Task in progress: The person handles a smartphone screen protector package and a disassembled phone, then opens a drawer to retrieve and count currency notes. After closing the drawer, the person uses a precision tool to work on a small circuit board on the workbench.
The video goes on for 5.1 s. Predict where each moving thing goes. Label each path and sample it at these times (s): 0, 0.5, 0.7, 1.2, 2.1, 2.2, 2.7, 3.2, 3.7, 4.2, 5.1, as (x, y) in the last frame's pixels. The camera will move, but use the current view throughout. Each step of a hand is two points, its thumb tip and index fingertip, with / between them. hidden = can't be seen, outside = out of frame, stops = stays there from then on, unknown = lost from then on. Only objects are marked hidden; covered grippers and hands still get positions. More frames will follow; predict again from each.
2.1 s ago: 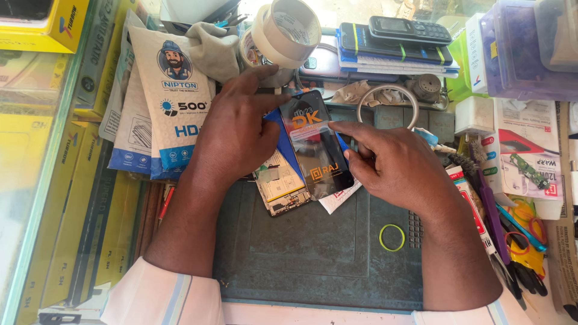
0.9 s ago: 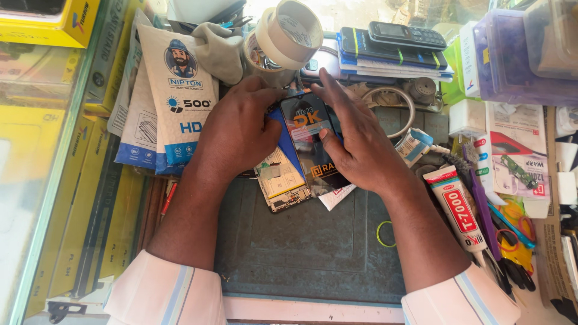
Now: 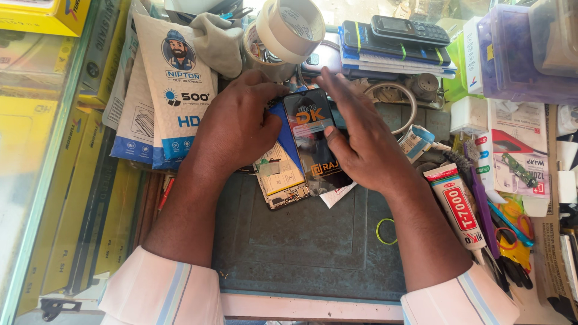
left hand: (271, 114)/(283, 89) (271, 116)/(283, 91) (270, 117)/(282, 91) (270, 117)/(282, 91) (271, 118)/(283, 99) (270, 120)/(282, 102) (273, 122)/(283, 105) (274, 124)/(282, 106) (272, 125)/(281, 108) (274, 128)/(282, 106) (251, 96)/(247, 80)
right hand: (328, 128)/(328, 69) (330, 124)/(328, 73) (324, 129)/(323, 74) (325, 128)/(322, 73) (334, 128)/(334, 84) (326, 131)/(322, 84) (344, 136)/(334, 127) (334, 130)/(327, 97) (338, 131)/(326, 114) (337, 128)/(329, 116) (342, 219)/(333, 124)

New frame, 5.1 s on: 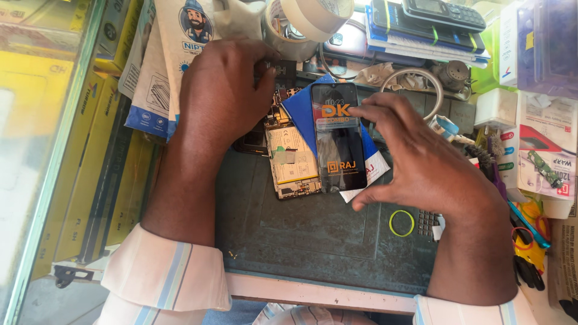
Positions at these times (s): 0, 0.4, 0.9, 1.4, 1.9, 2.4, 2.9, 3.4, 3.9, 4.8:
black DK replacement phone screen: (339, 137) (337, 136) (336, 133) (338, 123) (337, 122) (331, 119) (329, 112) (325, 104) (322, 134) (352, 94)
disassembled phone body: (293, 162) (293, 162) (300, 158) (299, 149) (299, 149) (293, 147) (290, 141) (281, 150) (284, 186) (301, 119)
blue and white card sleeve: (302, 116) (302, 116) (304, 115) (307, 104) (307, 104) (305, 101) (303, 98) (292, 92) (289, 127) (311, 67)
grey precision screwdriver: hidden hidden hidden hidden hidden hidden hidden hidden (481, 271) (487, 258)
left hand: (270, 69)/(267, 51) (293, 211)/(291, 68) (292, 202)/(301, 66) (295, 196)/(298, 65) (294, 197)/(306, 55) (292, 187)/(308, 56) (317, 177)/(324, 57) (331, 134)/(360, 60) (371, 186)/(374, 156) (380, 270)/(381, 251)
right hand: (355, 209)/(358, 108) (353, 205)/(346, 112) (349, 199)/(342, 113) (348, 186)/(347, 106) (351, 188)/(345, 108) (352, 183)/(348, 107) (346, 154)/(359, 100) (439, 160)/(457, 154) outside (464, 247)/(476, 248)

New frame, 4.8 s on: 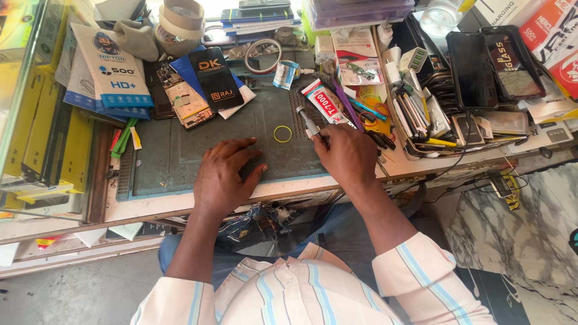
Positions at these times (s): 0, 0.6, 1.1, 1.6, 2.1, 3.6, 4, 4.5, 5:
grey precision screwdriver: (309, 124) hidden hidden hidden hidden (359, 114) stops
small white paper piece: (311, 134) (311, 134) (311, 131) hidden hidden (375, 123) stops
left hand: (262, 169)/(257, 155) (264, 168)/(259, 152) (262, 168)/(257, 152) (263, 167)/(258, 152) (262, 166)/(257, 152) (180, 152)/(176, 144) (120, 166)/(138, 154) (123, 160)/(125, 158) (128, 144)/(133, 146)
right hand: (315, 138)/(324, 137) (365, 130)/(373, 125) (317, 124)/(318, 120) (322, 134)/(321, 123) (342, 112)/(344, 107) (269, 156)/(279, 155) stops

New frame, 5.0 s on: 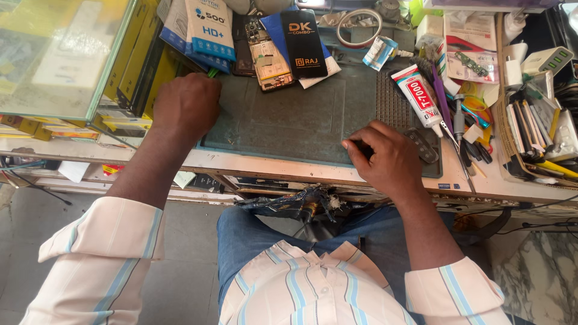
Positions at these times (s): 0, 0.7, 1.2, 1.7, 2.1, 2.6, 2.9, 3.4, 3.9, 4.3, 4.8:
T-7000 glue tube: (419, 97) (419, 97) (419, 97) (419, 97) (419, 97) (419, 97) (419, 97) (419, 97) (419, 97) (422, 92) (395, 107)
dark phone camera cover piece: (423, 147) (423, 147) (423, 147) (423, 147) (423, 147) (423, 147) (422, 141) (471, 130) hidden hidden hidden
left hand: (205, 98)/(209, 101) (188, 159)/(186, 155) (99, 244)/(100, 232) (201, 193)/(198, 184) (290, 132)/(287, 127) (285, 135)/(283, 129) stops
right hand: (344, 145)/(354, 145) (343, 146)/(352, 144) (341, 144)/(351, 144) (345, 143)/(353, 144) (351, 144)/(362, 145) (356, 147)/(363, 148) (423, 153)/(431, 147) (485, 149)/(492, 147) (494, 147)/(505, 150) (443, 137)/(458, 132) (411, 140)/(423, 145)

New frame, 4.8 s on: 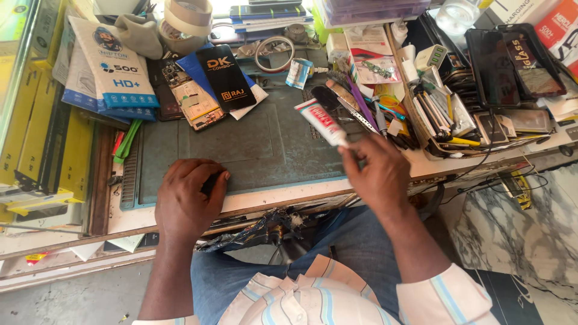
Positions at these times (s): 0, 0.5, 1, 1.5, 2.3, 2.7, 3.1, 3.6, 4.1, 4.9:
T-7000 glue tube: (322, 122) (303, 126) stops
small black brush: (323, 97) (323, 97) (323, 97) (324, 96) (354, 93) (427, 187) (393, 172) (391, 169) (383, 158) (382, 158)
right hand: (342, 149)/(354, 151) (338, 152)/(347, 146) (386, 123)/(389, 108) (351, 123)/(352, 113) (371, 96)/(374, 89) (411, 177)/(418, 171) (397, 194)/(400, 188) (395, 189)/(401, 184) (385, 164)/(405, 142) (396, 175)/(404, 157)

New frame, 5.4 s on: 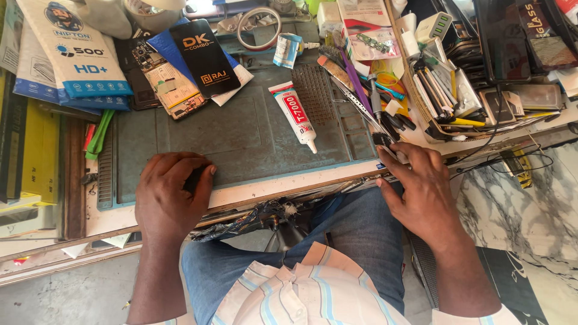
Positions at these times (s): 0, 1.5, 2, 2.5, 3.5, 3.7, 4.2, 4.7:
small blue sticker: (381, 166) (388, 179) (398, 176) (315, 226) hidden hidden hidden hidden
left hand: (208, 168)/(203, 165) (208, 169)/(204, 165) (220, 174)/(217, 174) (309, 227)/(308, 225) (299, 244)/(296, 243) (292, 247)/(294, 244) (252, 224)/(256, 235) (74, 317)/(75, 281)
right hand: (379, 183)/(382, 151) (378, 171)/(387, 169) (403, 176)/(409, 177) (315, 232)/(322, 220) (305, 247)/(301, 234) (307, 244)/(298, 238) (303, 246)/(294, 239) (309, 243)/(300, 236)

